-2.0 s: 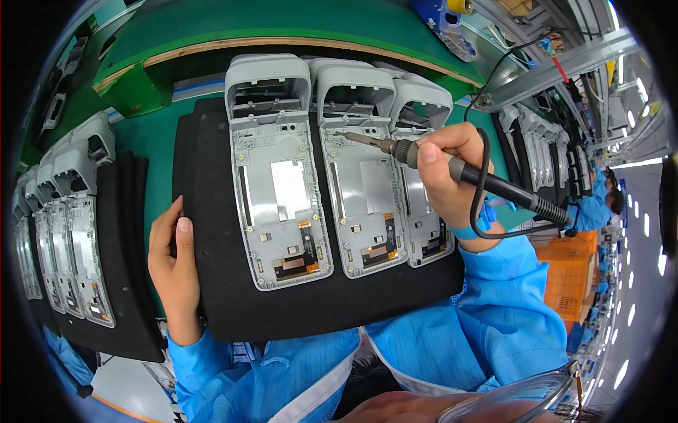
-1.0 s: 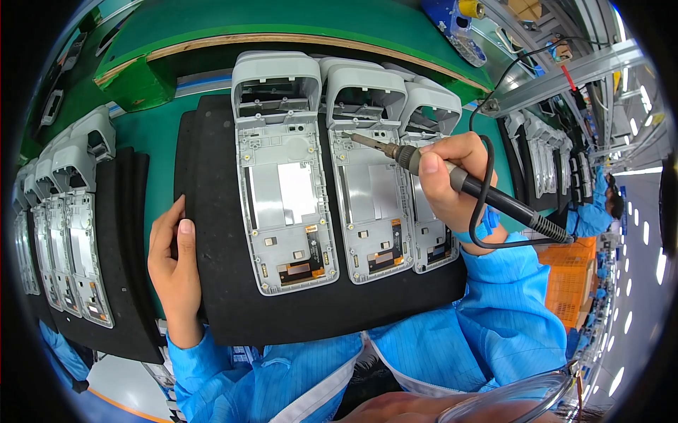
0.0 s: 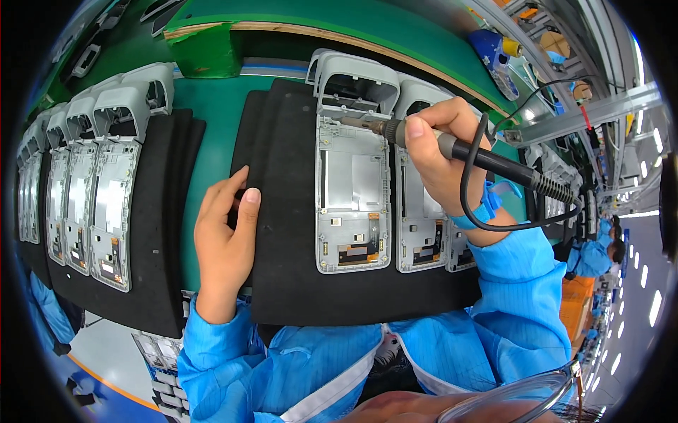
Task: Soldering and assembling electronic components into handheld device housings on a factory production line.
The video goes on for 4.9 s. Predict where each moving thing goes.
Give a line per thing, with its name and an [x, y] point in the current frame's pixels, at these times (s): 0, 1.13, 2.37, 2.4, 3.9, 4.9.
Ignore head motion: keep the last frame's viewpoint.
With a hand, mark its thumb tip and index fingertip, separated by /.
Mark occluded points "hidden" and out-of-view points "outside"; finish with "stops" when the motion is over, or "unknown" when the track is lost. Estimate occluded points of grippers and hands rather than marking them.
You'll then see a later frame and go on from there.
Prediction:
soldering iron: [449, 145] hidden [566, 210] [567, 211] [591, 169] [596, 201]

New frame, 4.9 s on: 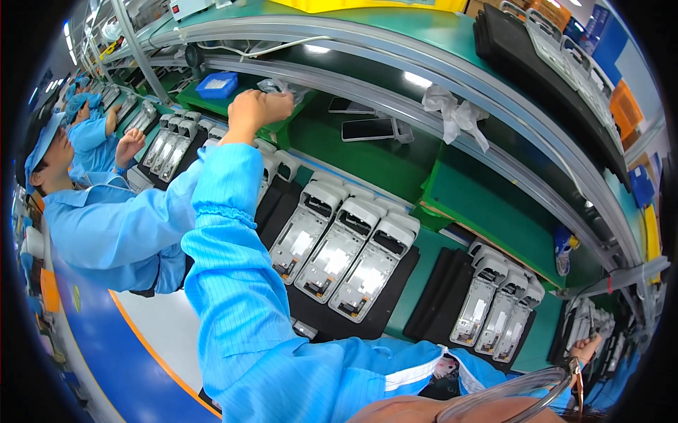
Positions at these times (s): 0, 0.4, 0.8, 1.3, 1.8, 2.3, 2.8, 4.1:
soldering iron: [589, 342] [586, 349] [583, 339] [580, 329] [580, 324] [565, 347] [563, 356] [567, 358]
clear plastic bag: [282, 91] [277, 122] [286, 145] [450, 189] [477, 188] [456, 163] [472, 182] [474, 172]
left hand: [264, 96]/[262, 96] [278, 101]/[252, 92] [308, 120]/[307, 109] [445, 163]/[449, 167] [481, 200]/[482, 188] [450, 176]/[444, 166] [482, 201]/[480, 193] [480, 180]/[481, 172]
right hand: [600, 333]/[594, 337] [596, 344]/[590, 348] [592, 336]/[583, 343] [588, 326]/[582, 332] [586, 319]/[580, 322] [572, 341]/[566, 343] [570, 349]/[563, 353] [572, 353]/[568, 355]

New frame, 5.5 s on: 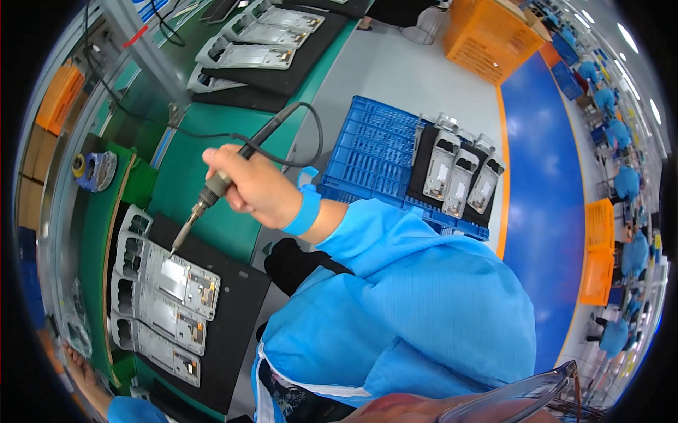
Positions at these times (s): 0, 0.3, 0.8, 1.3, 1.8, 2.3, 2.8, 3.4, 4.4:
soldering iron: [231, 169] [220, 178] [246, 179] [114, 150] [75, 175] [64, 157] [65, 183] hidden hidden
bunch of small black parts: hidden hidden hidden hidden hidden hidden hidden [200, 358] [214, 345]
left hand: [67, 340]/[67, 334] [135, 357]/[139, 342] [241, 334]/[253, 322] [223, 377]/[223, 362] [198, 379]/[199, 370] [193, 383]/[195, 375] [199, 384]/[199, 372] [197, 365]/[200, 351] [210, 351]/[220, 342]
right hand: [202, 163]/[205, 184] [240, 113]/[237, 136] [242, 109]/[226, 117] [150, 76]/[149, 83] [81, 154]/[93, 146] [72, 130]/[82, 129] [74, 166]/[78, 158] [133, 274]/[125, 263] [218, 342]/[211, 340]

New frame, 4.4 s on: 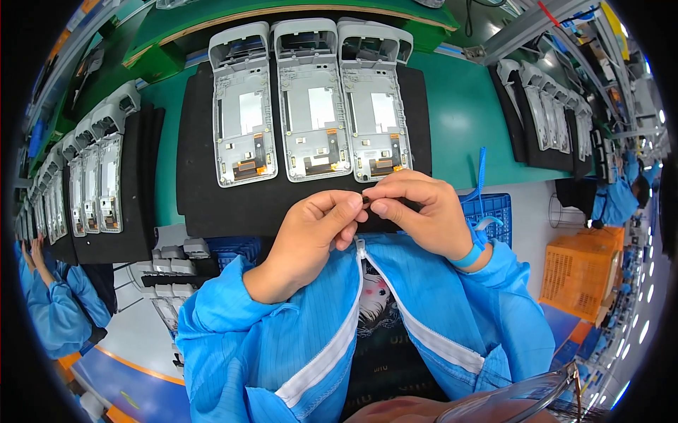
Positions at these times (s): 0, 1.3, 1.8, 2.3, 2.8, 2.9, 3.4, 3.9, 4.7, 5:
bunch of small black parts: [364, 201] hidden [249, 209] [251, 216] hidden hidden hidden hidden hidden hidden
left hand: [356, 198]/[367, 206] [240, 206]/[264, 203] [227, 193]/[269, 181] [234, 200]/[266, 182] [183, 193]/[203, 180] [188, 190]/[204, 175] [205, 185]/[214, 167] [202, 183]/[211, 165] [198, 172]/[213, 156] [208, 154]/[203, 144]
right hand: [378, 207]/[373, 195] [318, 183]/[310, 176] [289, 203]/[274, 186] [259, 204]/[251, 199] [245, 182]/[241, 181] [243, 181]/[239, 180] [243, 187]/[234, 178] [244, 213]/[231, 177] [254, 206]/[234, 176] [373, 155]/[386, 115]

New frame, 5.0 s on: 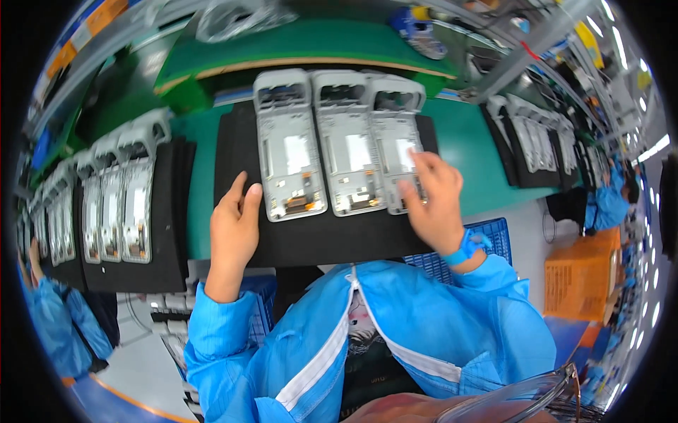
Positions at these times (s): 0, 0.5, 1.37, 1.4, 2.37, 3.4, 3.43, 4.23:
black foam mat: [341, 222] [333, 220] [430, 237] [436, 238] [529, 176] [547, 186] stops
grey device housing: [288, 146] [275, 140] [397, 154] [408, 158] [515, 130] [531, 141] stops
grey device housing: [346, 143] [338, 141] [450, 170] [459, 173] [535, 137] [544, 145] stops
grey device housing: [398, 143] [391, 144] [491, 179] [498, 182] [554, 144] [555, 150] stops
left hand: [255, 190]/[243, 181] [230, 174]/[220, 174] [356, 165]/[347, 183] [371, 167]/[360, 183] [521, 138]/[510, 142] [489, 237]/[486, 239] [476, 235]/[474, 239] [366, 205]/[383, 198]
right hand: [403, 189]/[413, 157] [429, 177]/[429, 163] [504, 203]/[503, 190] [511, 206]/[509, 193] [557, 160]/[558, 157] [532, 211]/[522, 205] [517, 216]/[506, 210] [384, 215]/[380, 207]

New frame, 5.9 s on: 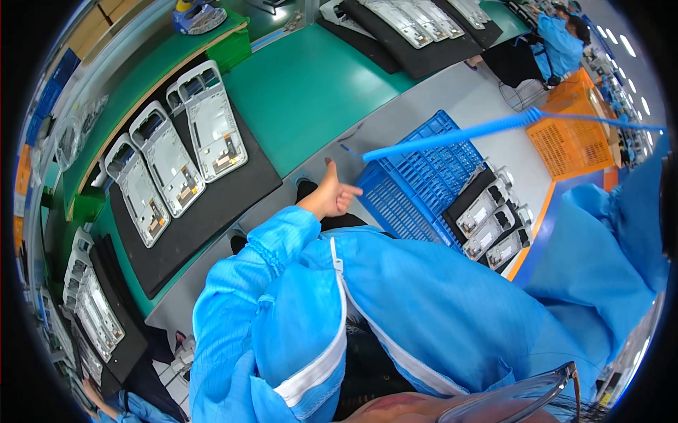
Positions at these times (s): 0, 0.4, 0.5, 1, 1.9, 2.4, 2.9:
blue grounding cord with alligator clip: hidden [367, 180] [363, 185] [352, 184] [357, 199] [301, 203] [318, 164]
left hand: [332, 160]/[362, 193] [367, 161]/[369, 179] [370, 176]/[368, 194] [364, 198]/[359, 212] [226, 204]/[229, 202] [238, 218]/[246, 225] [236, 219]/[243, 228]

